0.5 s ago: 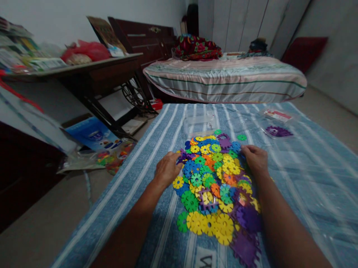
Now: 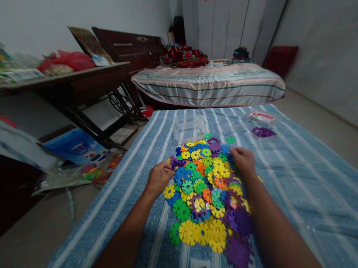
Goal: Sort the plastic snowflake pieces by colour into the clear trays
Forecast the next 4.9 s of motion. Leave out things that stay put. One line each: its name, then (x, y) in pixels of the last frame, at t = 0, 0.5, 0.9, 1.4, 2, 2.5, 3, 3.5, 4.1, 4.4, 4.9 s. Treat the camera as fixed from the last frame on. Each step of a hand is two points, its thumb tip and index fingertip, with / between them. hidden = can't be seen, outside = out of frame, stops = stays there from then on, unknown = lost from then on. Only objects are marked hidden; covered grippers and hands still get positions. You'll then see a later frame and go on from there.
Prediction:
purple toothed plastic piece: (177, 162) (176, 157) (245, 120) hidden hidden hidden hidden hidden hidden hidden hidden
purple toothed plastic piece: hidden hidden (172, 158) (174, 160) (177, 161) (177, 160) (179, 146) (263, 121) hidden hidden hidden
left hand: (175, 172)/(172, 171) (175, 161)/(171, 160) (242, 126)/(235, 125) (202, 140)/(199, 142) (175, 160)/(172, 157) (178, 163)/(171, 163) (173, 149)/(171, 147) (247, 121)/(243, 122) (190, 146)/(187, 147) (177, 155)/(175, 155) (182, 164)/(180, 159)

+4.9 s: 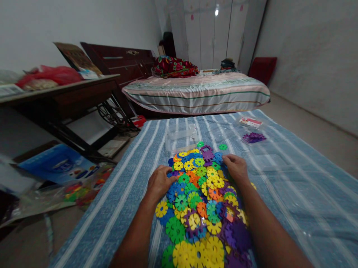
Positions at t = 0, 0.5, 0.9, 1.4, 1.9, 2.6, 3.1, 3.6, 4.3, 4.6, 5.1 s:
small purple snowflake disc: (172, 175) (174, 174) (174, 173) (184, 162) (210, 154) (246, 143) stops
left hand: (176, 176)/(174, 172) (175, 177)/(173, 173) (171, 175)/(172, 174) (181, 158)/(182, 159) (242, 127)/(238, 127) (195, 155)/(196, 156) (203, 167)/(207, 164) (206, 151)/(205, 158) unknown

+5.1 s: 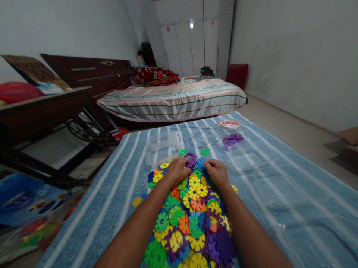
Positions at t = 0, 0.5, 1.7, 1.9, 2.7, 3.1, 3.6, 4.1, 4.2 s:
purple toothed plastic piece: hidden hidden (191, 157) (191, 157) (230, 125) hidden hidden hidden hidden
left hand: (189, 169)/(190, 166) (182, 158)/(184, 164) (188, 163)/(190, 163) (188, 163)/(189, 165) (225, 130)/(221, 129) (193, 168)/(194, 168) (180, 183)/(183, 182) (191, 177)/(190, 182) (192, 177)/(191, 181)

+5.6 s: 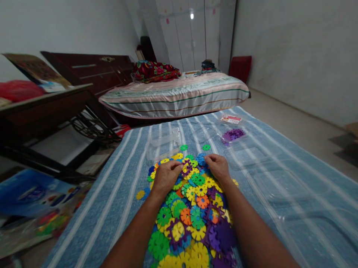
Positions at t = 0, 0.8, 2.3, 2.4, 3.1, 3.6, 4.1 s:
purple toothed plastic ring: hidden hidden (194, 168) (193, 168) (186, 157) (210, 137) hidden
left hand: (182, 166)/(184, 168) (212, 134)/(210, 137) (190, 171)/(196, 166) (190, 171)/(196, 166) (185, 157)/(182, 158) (208, 134)/(206, 136) (202, 154)/(202, 156)

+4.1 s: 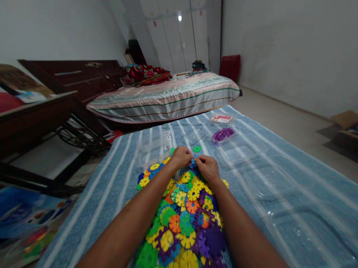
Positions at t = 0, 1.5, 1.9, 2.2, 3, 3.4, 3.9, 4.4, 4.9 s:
small purple snowflake disc: hidden (185, 171) (217, 131) (223, 135) (223, 135) (223, 135) (223, 135) (223, 135) hidden
dark purple toothed piece: hidden hidden hidden hidden hidden hidden hidden (202, 189) (220, 139)
left hand: (193, 157)/(192, 159) (184, 166)/(181, 165) (206, 133)/(201, 132) (192, 158)/(191, 159) (153, 203)/(159, 198) (152, 206)/(159, 198) (149, 206)/(155, 200) (136, 203)/(139, 199) (135, 203)/(140, 201)
right hand: (195, 158)/(194, 164) (197, 156)/(197, 164) (199, 154)/(199, 161) (199, 154)/(198, 162) (199, 161)/(201, 166) (198, 161)/(202, 166) (204, 203)/(206, 197) (204, 189)/(208, 191) (221, 125)/(225, 130)

